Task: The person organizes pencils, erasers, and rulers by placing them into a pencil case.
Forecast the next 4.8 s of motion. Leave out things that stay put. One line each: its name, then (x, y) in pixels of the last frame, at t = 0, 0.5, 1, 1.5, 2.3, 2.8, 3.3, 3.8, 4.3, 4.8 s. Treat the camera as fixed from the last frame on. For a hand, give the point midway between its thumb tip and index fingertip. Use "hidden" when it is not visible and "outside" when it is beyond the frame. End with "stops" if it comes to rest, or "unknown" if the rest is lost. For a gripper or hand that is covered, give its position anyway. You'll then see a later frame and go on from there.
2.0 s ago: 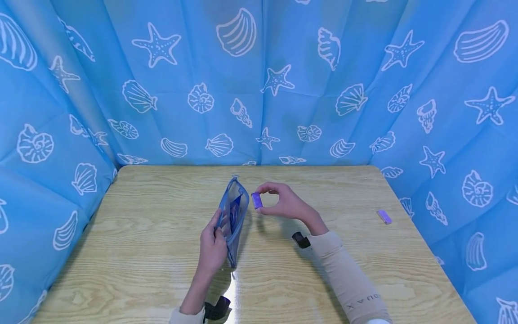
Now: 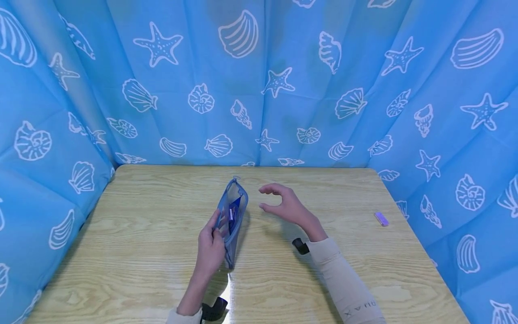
light purple eraser: (381, 219) (381, 219) (381, 219) (381, 219) (381, 219) (381, 219) (381, 219) (380, 219) (380, 218) (375, 210)
right hand: (263, 197) (297, 200) (337, 205) (369, 210) (392, 212) (385, 218) (381, 221) (379, 221) (378, 217) (372, 210)

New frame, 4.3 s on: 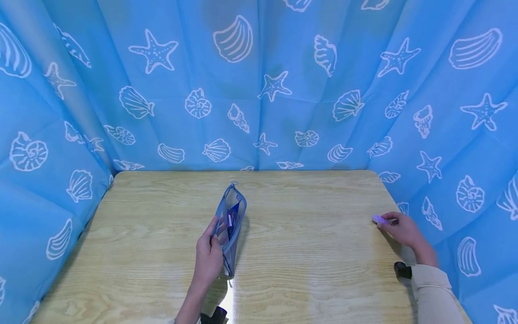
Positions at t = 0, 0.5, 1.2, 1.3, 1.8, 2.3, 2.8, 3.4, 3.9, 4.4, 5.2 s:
light purple eraser: (380, 221) (375, 212) (356, 214) (353, 214) (333, 218) (309, 219) (285, 217) (256, 211) (243, 210) (235, 215) (233, 231)
right hand: (378, 220) (373, 212) (355, 213) (352, 214) (333, 217) (311, 219) (288, 216) (261, 210) (249, 209) (242, 213) (240, 215)

